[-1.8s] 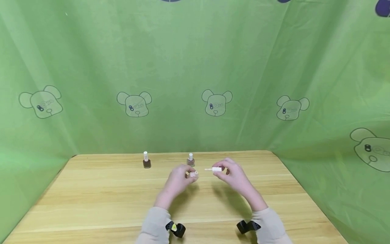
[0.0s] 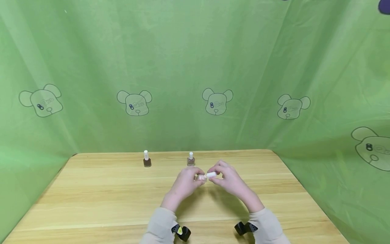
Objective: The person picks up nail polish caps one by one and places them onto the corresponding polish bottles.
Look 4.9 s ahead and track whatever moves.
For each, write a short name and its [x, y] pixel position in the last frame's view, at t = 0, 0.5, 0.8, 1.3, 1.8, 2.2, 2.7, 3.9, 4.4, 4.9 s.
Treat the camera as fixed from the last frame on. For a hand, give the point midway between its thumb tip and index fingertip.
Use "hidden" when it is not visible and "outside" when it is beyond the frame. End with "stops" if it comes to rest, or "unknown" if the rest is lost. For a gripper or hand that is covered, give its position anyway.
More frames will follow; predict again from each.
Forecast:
right hand: [218, 175] [216, 177] [217, 178] [217, 166] stops

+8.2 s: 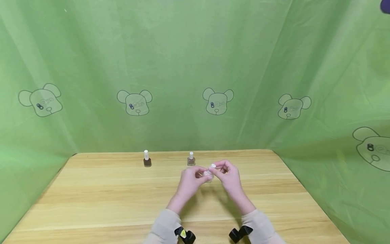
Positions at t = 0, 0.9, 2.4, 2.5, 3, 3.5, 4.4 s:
right hand: [221, 166] [219, 164] [220, 164] [220, 164] [223, 167] [223, 167] [230, 160]

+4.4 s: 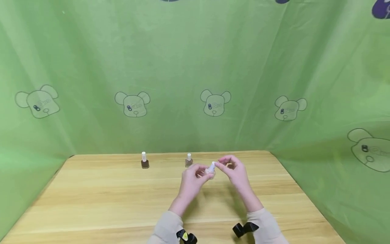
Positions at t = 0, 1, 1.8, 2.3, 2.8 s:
pale pink nail polish bottle: [210, 173] [223, 159] [225, 160] [223, 163] [222, 164]
white nail polish cap with brush: [213, 166] [225, 154] [227, 155] [224, 157] [223, 158]
left hand: [221, 170] [234, 158] [236, 158] [233, 161] [232, 162]
right hand: [227, 161] [266, 149] [266, 161] stops

